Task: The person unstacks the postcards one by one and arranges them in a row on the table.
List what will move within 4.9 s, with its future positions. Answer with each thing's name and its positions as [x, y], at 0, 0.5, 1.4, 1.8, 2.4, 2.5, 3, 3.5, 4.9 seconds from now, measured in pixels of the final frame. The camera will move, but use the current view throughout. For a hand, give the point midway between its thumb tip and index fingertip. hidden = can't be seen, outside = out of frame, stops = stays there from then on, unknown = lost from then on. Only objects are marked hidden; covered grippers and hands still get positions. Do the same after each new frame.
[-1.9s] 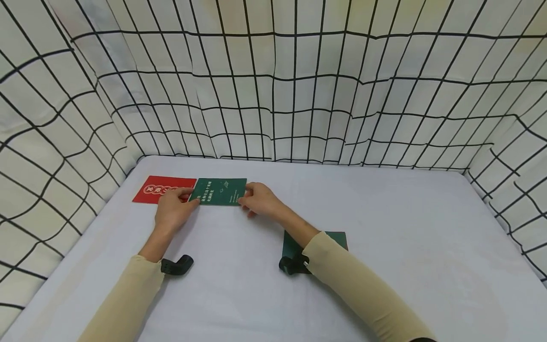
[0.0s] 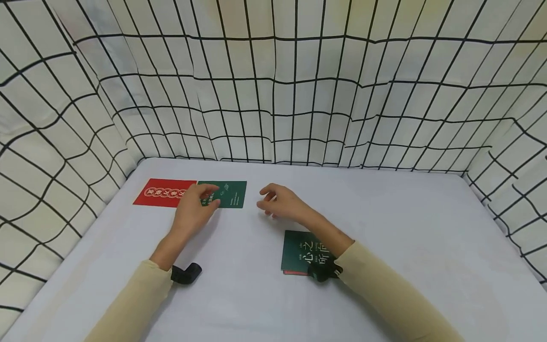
left hand: [208, 195] [238, 202] [257, 216] [263, 222] [272, 231] [273, 233] [279, 240] [283, 246] [281, 250]
right hand: [249, 199] [262, 202] [284, 202] [292, 205] [301, 211] [302, 213] [305, 228] [309, 244] [312, 255]

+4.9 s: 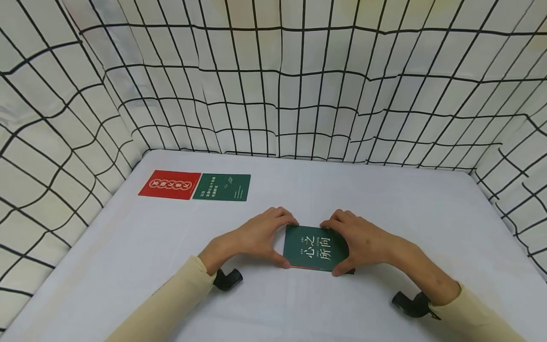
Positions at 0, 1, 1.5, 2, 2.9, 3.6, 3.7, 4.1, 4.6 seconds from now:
green postcard with large 心之所向 text: [318, 248] [315, 240] [312, 226] [308, 216] [300, 207] [295, 201] [294, 200] [291, 199] [288, 196]
left hand: [284, 244] [282, 237] [282, 226] [279, 216] [270, 209] [265, 203] [264, 203] [261, 202] [260, 199]
right hand: [315, 250] [313, 242] [311, 231] [309, 222] [303, 214] [299, 208] [298, 208] [294, 206] [291, 204]

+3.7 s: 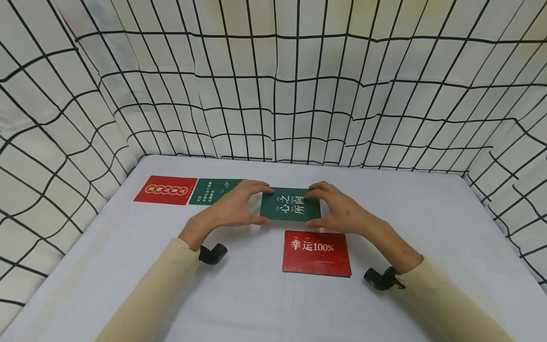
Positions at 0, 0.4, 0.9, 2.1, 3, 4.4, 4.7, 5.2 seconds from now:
green postcard with large 心之所向 text: [291, 204] [287, 203] [284, 200] [277, 198] [273, 196] stops
left hand: [261, 207] [258, 206] [256, 203] [249, 197] [247, 194] [246, 194] [246, 193] [241, 183]
right hand: [294, 212] [291, 210] [287, 208] [279, 204] [275, 202] [274, 201] [274, 201] [279, 195]

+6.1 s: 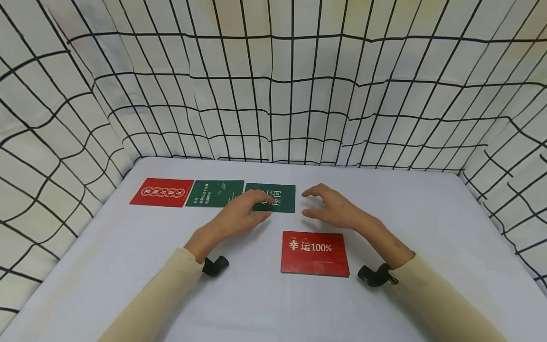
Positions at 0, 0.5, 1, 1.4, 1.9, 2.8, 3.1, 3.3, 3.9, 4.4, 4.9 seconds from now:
left hand: [262, 209] [271, 218] [276, 226] [278, 232] [280, 239] [284, 248] [284, 249] [284, 249] [284, 250] [286, 247] [285, 244]
right hand: [292, 205] [298, 211] [301, 217] [304, 224] [306, 238] [309, 254] [309, 257] [310, 257] [312, 256] [311, 250] [312, 250]

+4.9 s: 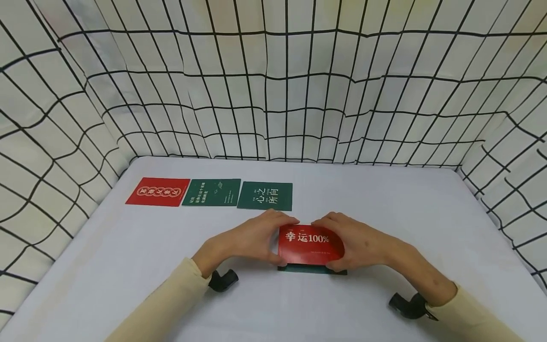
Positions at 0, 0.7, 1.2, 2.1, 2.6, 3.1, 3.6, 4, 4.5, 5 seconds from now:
red postcard with 幸运100% text: [311, 244] [310, 231] [312, 223] [314, 214] [313, 212] [315, 210] [316, 209] [316, 207] [317, 206] [318, 203]
left hand: [282, 242] [281, 231] [283, 225] [284, 216] [284, 212] [285, 211] [286, 210] [287, 209] [287, 208] [289, 204]
right hand: [309, 248] [312, 236] [314, 228] [316, 220] [316, 218] [318, 217] [318, 215] [318, 215] [318, 213] [320, 209]

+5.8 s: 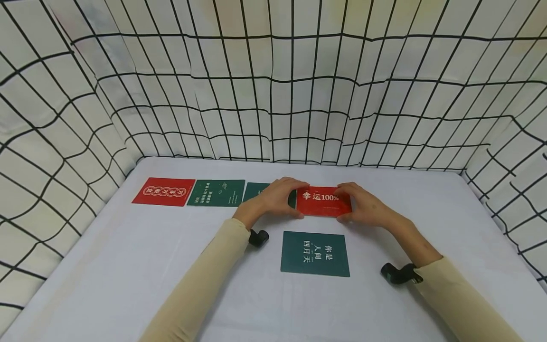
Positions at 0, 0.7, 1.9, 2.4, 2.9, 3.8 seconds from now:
left hand: [296, 200] [295, 199] [295, 201] [298, 204] [297, 212] [295, 228]
right hand: [325, 206] [325, 204] [327, 203] [327, 200] [326, 202] [320, 222]

